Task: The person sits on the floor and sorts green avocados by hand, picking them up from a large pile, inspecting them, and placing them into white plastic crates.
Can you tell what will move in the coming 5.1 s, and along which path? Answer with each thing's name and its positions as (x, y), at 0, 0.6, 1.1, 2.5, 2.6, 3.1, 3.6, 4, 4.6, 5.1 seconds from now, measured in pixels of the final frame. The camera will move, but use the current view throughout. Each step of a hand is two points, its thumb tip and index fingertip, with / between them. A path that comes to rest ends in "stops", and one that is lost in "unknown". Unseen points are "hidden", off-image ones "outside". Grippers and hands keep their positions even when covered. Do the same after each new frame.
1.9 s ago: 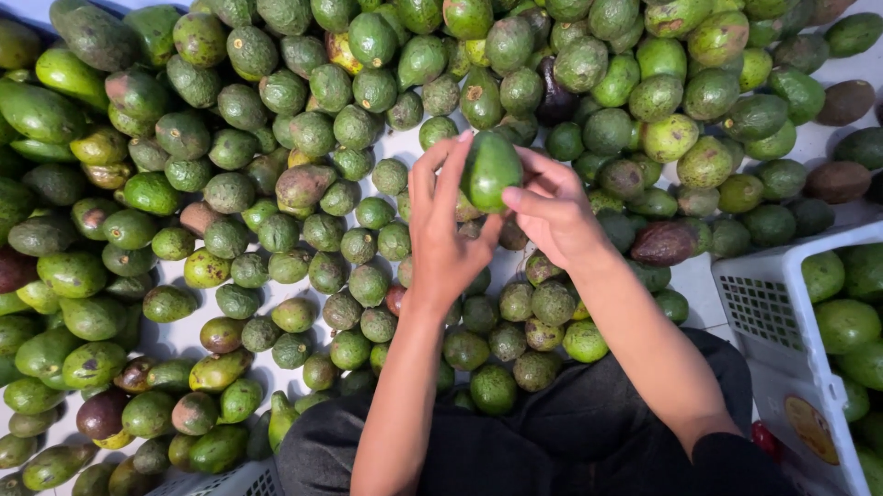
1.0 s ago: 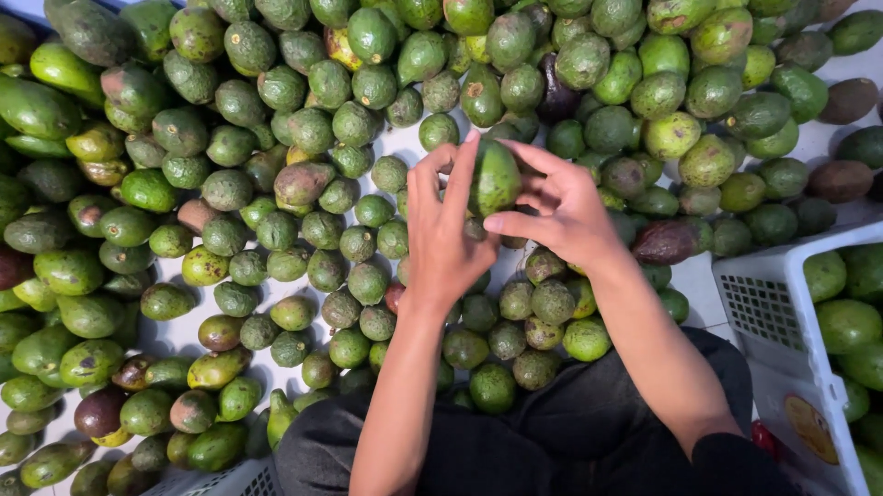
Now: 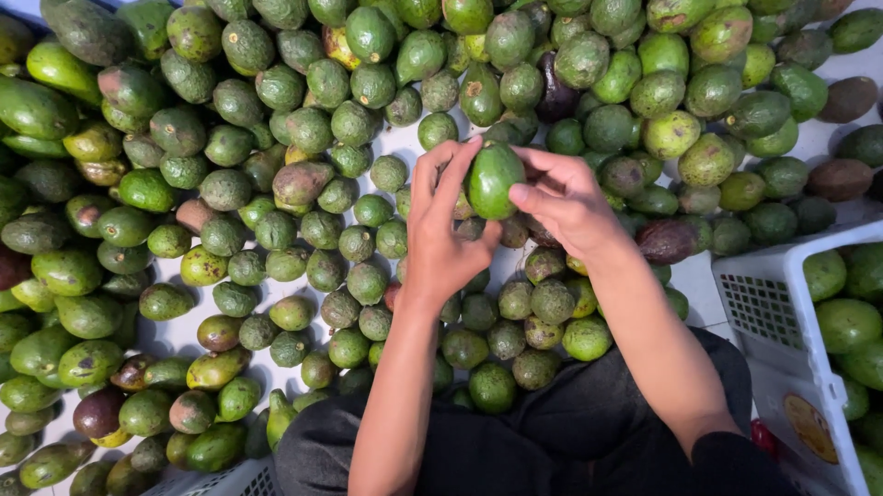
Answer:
glossy green avocado: (495, 179) (538, 152) outside hidden hidden hidden hidden hidden hidden hidden
round green avocado: (370, 33) (370, 33) (370, 33) (370, 33) (370, 33) (370, 33) (465, 188) (472, 189) (475, 193) (477, 195)
left hand: (490, 217)/(477, 136) (506, 227)/(475, 123) (432, 229)/(382, 143) (399, 219)/(359, 171) (385, 218)/(341, 167) (325, 193)/(266, 150) (470, 237)/(436, 148) (494, 228)/(456, 149) (493, 231)/(461, 158) (494, 229)/(462, 160)
right hand: (506, 190)/(493, 152) (564, 157)/(545, 132) outside (465, 236)/(459, 198) (449, 176)/(435, 148) (422, 58)/(374, 5) (477, 196)/(474, 157) (499, 197)/(490, 178) (489, 193)/(485, 170) (486, 216)/(485, 174)

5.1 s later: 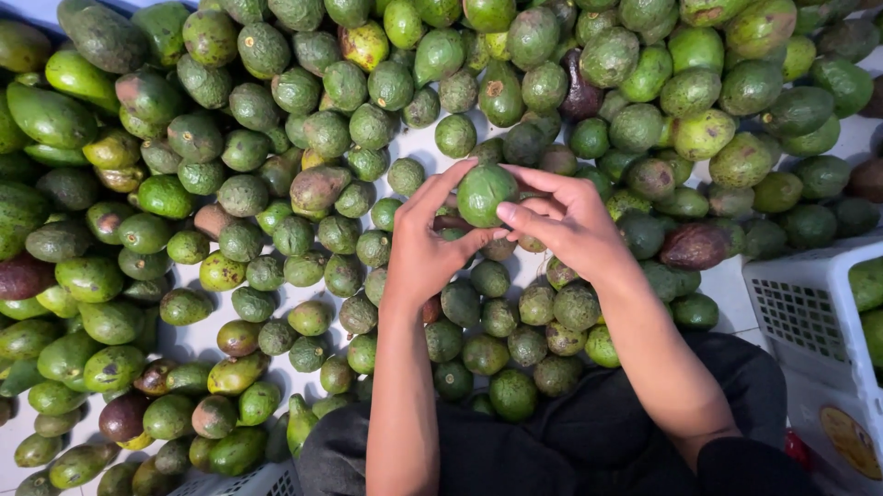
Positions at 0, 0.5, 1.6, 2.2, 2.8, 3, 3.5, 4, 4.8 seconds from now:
round green avocado: (487, 196) (498, 190) (491, 181) (483, 175) (495, 177) (500, 175) (487, 181) (504, 178) (494, 189)
left hand: (504, 231)/(471, 160) (478, 243)/(493, 190) (483, 222)/(469, 147) (490, 204)/(459, 149) (503, 205)/(471, 152) (506, 206)/(470, 143) (503, 206)/(462, 153) (515, 208)/(467, 131) (504, 218)/(484, 157)
right hand: (496, 217)/(495, 173) (491, 231)/(502, 158) (490, 223)/(502, 145) (495, 198)/(506, 147) (489, 206)/(507, 142) (528, 174)/(503, 146) (527, 163)/(502, 144) (537, 159)/(489, 163) (491, 215)/(484, 162)

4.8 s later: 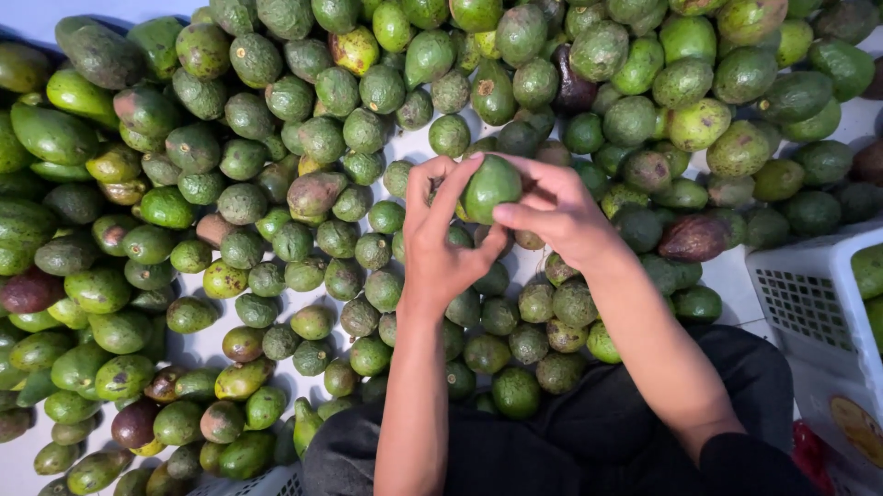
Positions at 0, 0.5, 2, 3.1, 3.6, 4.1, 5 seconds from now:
pear-shaped green avocado: (429, 55) (429, 55) (429, 55) (436, 50) (454, 112) (510, 201) (511, 209)
left hand: (500, 217)/(476, 157) (501, 221)/(480, 154) (454, 220)/(389, 151) (293, 209)/(260, 183) (365, 199)/(317, 165) (538, 250)/(503, 151) (518, 222)/(500, 166)
right hand: (487, 215)/(479, 162) (505, 204)/(484, 182) outside (459, 78)/(414, 37) (465, 131)/(475, 76) (534, 194)/(522, 170) (502, 231)/(506, 172)

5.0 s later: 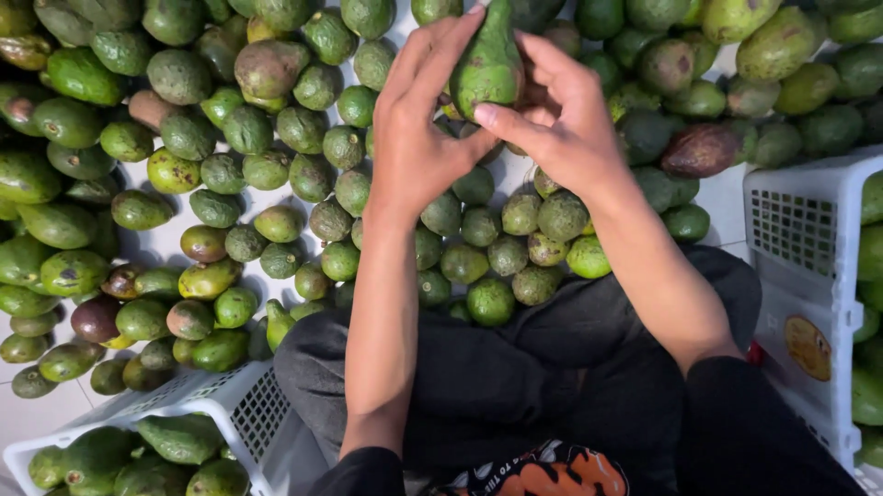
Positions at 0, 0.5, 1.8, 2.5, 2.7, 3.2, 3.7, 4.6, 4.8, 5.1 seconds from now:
pear-shaped green avocado: (487, 69) (500, 60) (519, 27) (508, 1) (531, 13) (521, 19) (527, 18) (471, 83) (214, 166) outside
left hand: (498, 103)/(479, 16) (496, 131)/(464, 37) (523, 117)/outside (481, 76)/outside (497, 84)/(486, 7) (524, 103)/outside (521, 93)/outside (497, 121)/outside (306, 155)/(184, 90) outside
right hand: (478, 112)/(489, 33) (491, 108)/(509, 20) (479, 104)/(529, 9) (486, 94)/outside (479, 101)/(517, 4) (550, 40)/(485, 35) (521, 72)/(513, 18) (507, 98)/(501, 26) (510, 61)/outside (509, 56)/outside

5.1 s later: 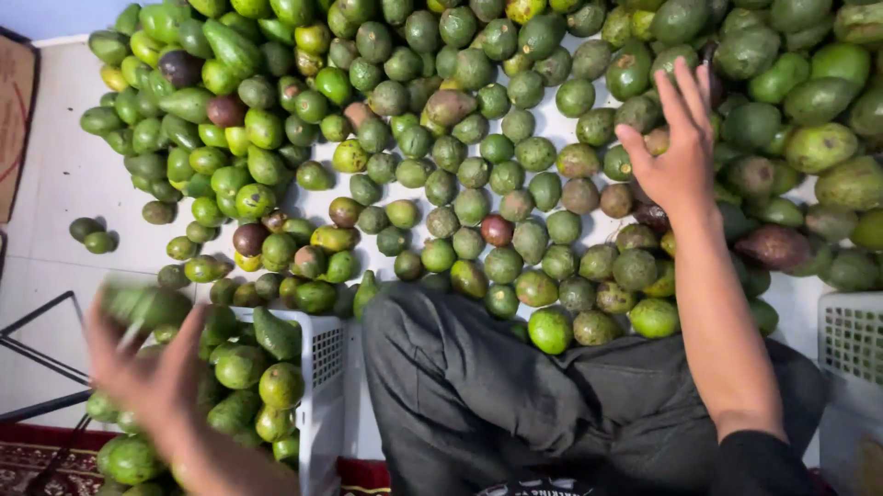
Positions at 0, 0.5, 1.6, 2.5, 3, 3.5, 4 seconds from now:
pear-shaped green avocado: (145, 304) (84, 479) hidden hidden hidden hidden hidden
small olive-green avocado: hidden hidden hidden (568, 71) (586, 84) (569, 118) (577, 159)
left hand: (202, 302)/(106, 284) (105, 455)/(60, 484) unknown
right hand: (623, 125)/(657, 70) (619, 171)/(641, 121) (672, 162)/(693, 111) (650, 141)/(667, 106) (643, 134)/(663, 97) (574, 164)/(609, 104) (565, 201)/(597, 127)

